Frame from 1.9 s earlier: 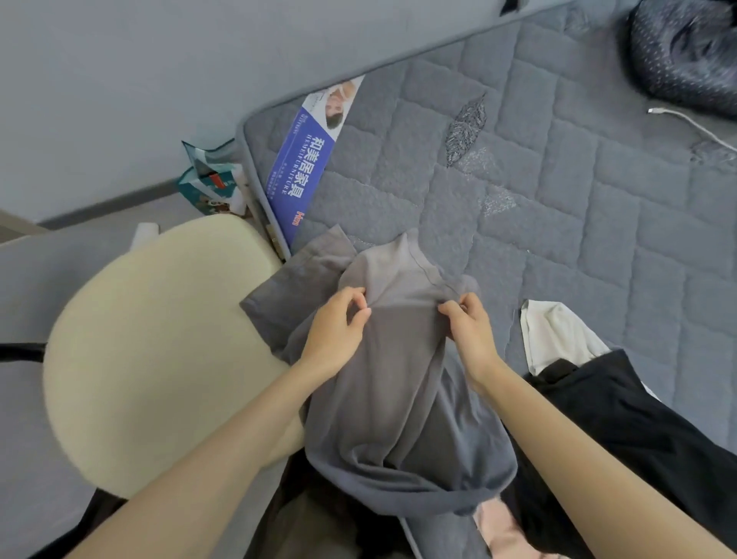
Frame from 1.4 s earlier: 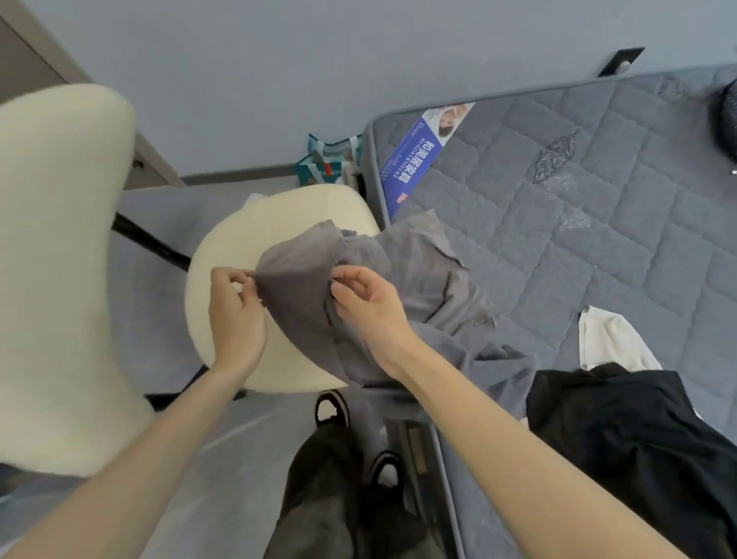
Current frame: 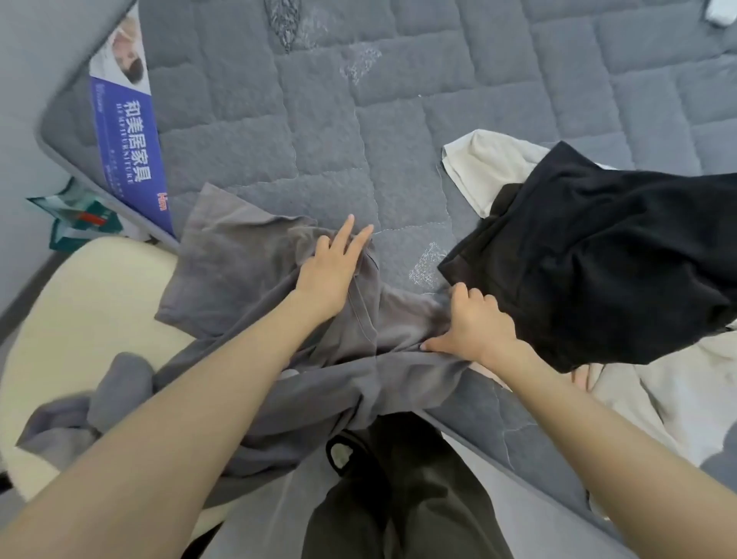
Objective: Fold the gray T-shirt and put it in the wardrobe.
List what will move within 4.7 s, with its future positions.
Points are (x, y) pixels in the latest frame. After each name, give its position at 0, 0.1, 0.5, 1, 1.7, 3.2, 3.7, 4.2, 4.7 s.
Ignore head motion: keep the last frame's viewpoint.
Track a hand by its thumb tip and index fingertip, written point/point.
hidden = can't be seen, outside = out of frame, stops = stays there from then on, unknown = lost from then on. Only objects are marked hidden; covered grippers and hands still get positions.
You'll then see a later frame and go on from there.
gray printed T-shirt: (309, 363) (310, 366) (260, 395) (138, 549) hidden outside (94, 352) (160, 343) (187, 328)
left hand: (327, 275)/(365, 224) (331, 269)/(362, 218) (280, 282)/(273, 274) outside unknown
right hand: (420, 344)/(455, 300) (421, 353)/(453, 307) (369, 326)/(382, 317) (249, 378)/(300, 415) unknown

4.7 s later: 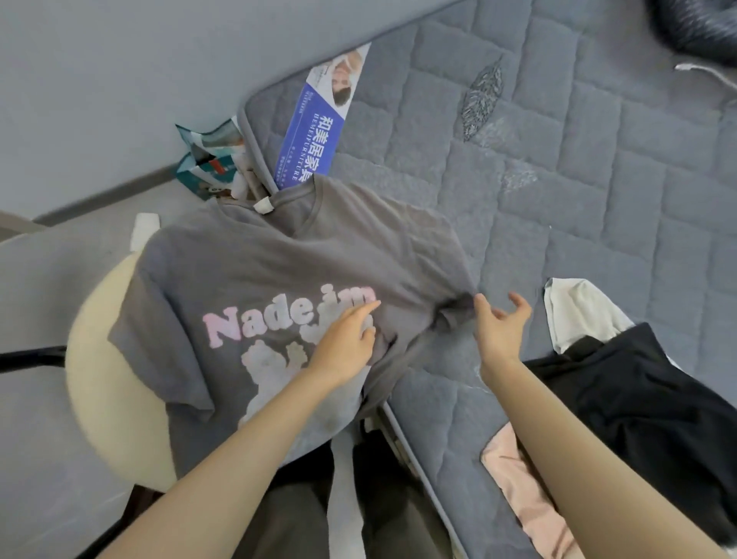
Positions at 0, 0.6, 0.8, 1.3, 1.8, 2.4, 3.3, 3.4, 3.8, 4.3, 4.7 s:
gray printed T-shirt: (294, 328) (297, 342) (302, 360) (319, 364) (339, 352) (340, 345) (365, 329) (349, 334) (326, 353) (278, 355) (260, 358)
left hand: (370, 323)/(377, 299) (341, 403)/(349, 358) (329, 413)/(346, 367) (381, 376)/(390, 339) (422, 312)/(424, 282) (421, 281)/(419, 245) (400, 265)/(393, 231) (370, 277)/(362, 243) (186, 341)/(156, 313) (155, 357)/(148, 368) (53, 317)/(42, 332)
right hand: (477, 296)/(500, 294) (404, 378)/(403, 386) (447, 393)/(446, 400) (483, 359)/(476, 360) (521, 303)/(528, 295) (474, 254)/(477, 260) (521, 234)/(531, 250) (477, 235)/(469, 234) (294, 320)/(279, 323) (155, 291)/(145, 290) (145, 297)/(139, 291)

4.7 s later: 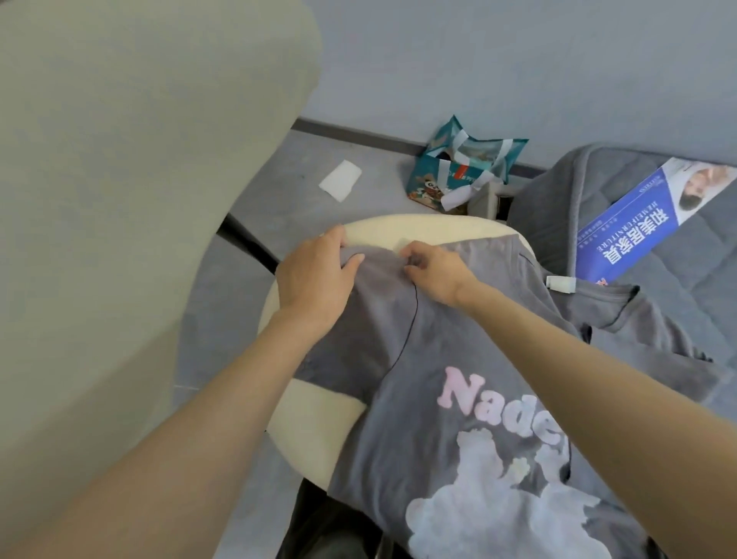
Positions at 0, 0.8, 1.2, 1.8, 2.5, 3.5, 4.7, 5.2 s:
gray printed T-shirt: (501, 415) (533, 437) (527, 428) (528, 422) (549, 365) (512, 427) (519, 431) outside
left hand: (357, 243)/(338, 249) (433, 313)/(438, 276) (445, 253)/(438, 251) (478, 296)/(490, 231) (530, 157)/(557, 137) (497, 327)/(528, 298) (449, 253)/(494, 234) unknown
right hand: (408, 268)/(398, 256) (515, 342)/(521, 329) (522, 323)/(524, 322) (638, 359)/(671, 303) outside (612, 374)/(613, 323) (703, 373)/(658, 344) unknown

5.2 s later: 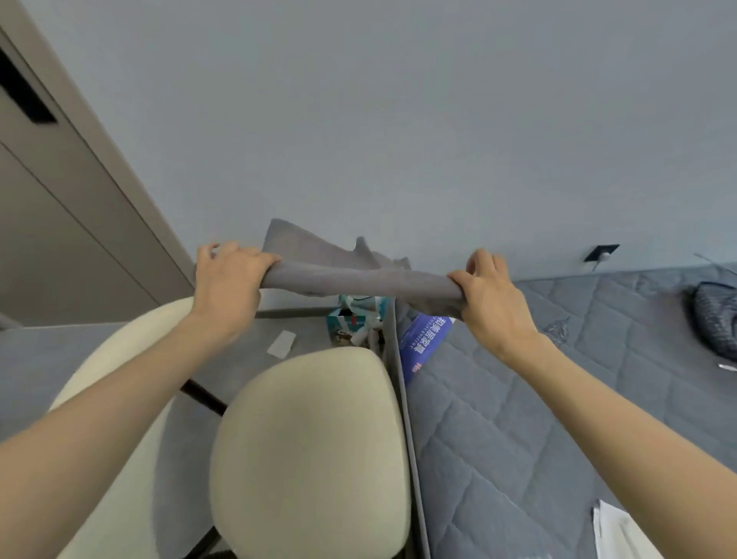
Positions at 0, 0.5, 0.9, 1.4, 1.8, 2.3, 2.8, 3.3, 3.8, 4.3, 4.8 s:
gray printed T-shirt: (357, 274) (361, 533) outside (356, 437) (345, 381) (347, 402) (350, 405) (348, 406) (354, 439) (353, 444) (325, 419)
left hand: (238, 281)/(275, 259) (165, 454)/(175, 468) (212, 513)/(223, 517) (271, 361)/(282, 361) (266, 359)/(288, 328) (266, 441)/(282, 405) (322, 396)/(309, 373) (332, 364)/(337, 355) (328, 429)/(318, 432) (331, 385)/(328, 389) (303, 403)/(304, 370)
right hand: (467, 296)/(454, 278) (532, 449)/(503, 448) (506, 513)/(490, 495) (450, 364)/(437, 363) (423, 356)/(406, 336) (415, 455)/(401, 426) (399, 420)/(417, 391) (380, 460)/(359, 431) (409, 398)/(397, 388) (384, 407)/(400, 404) (356, 400)/(367, 349)

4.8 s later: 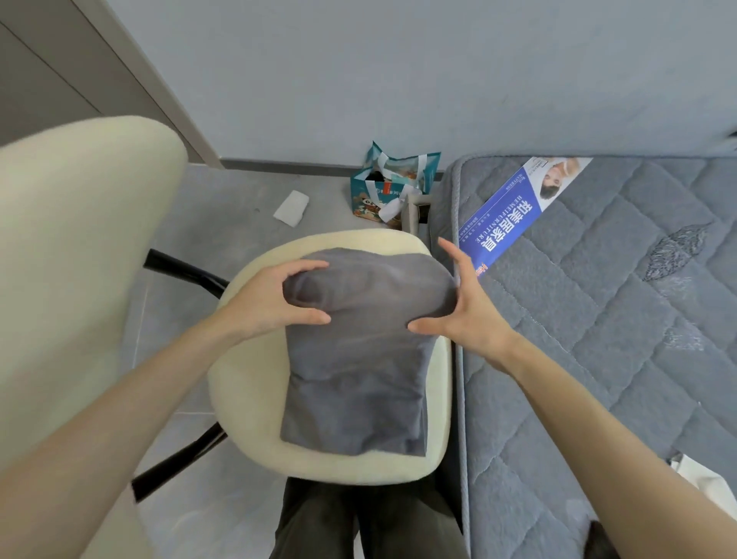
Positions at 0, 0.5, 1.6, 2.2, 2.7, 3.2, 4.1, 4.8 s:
gray printed T-shirt: (363, 346) (354, 210) (346, 360) (348, 360) (375, 399) outside hidden hidden
left hand: (331, 319)/(332, 269) (246, 243)/(252, 229) (310, 354)/(293, 328) (277, 352)/(274, 366) (240, 422)/(264, 418) unknown
right hand: (410, 323)/(434, 247) (436, 227)/(433, 212) (356, 358)/(364, 318) (369, 338)/(400, 317) (455, 425)/(481, 372) unknown

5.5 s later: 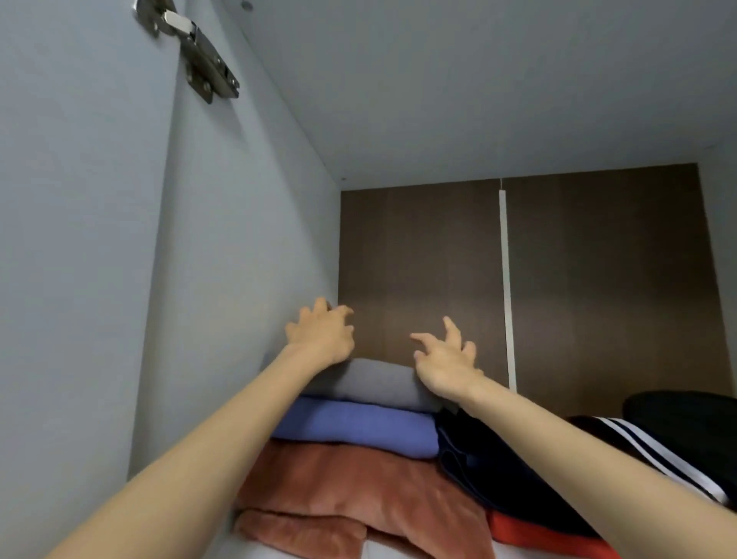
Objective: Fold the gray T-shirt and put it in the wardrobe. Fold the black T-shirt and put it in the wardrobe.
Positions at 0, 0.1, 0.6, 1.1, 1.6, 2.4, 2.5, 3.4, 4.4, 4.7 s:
gray printed T-shirt: (368, 383) (366, 387) (379, 427) (379, 427) (379, 427) hidden hidden hidden hidden hidden
left hand: (347, 322)/(345, 305) (350, 347)/(350, 345) (365, 350)/(361, 336) outside/(716, 526) unknown
right hand: (417, 349)/(411, 328) (399, 350)/(388, 350) (439, 365)/(422, 349) outside unknown

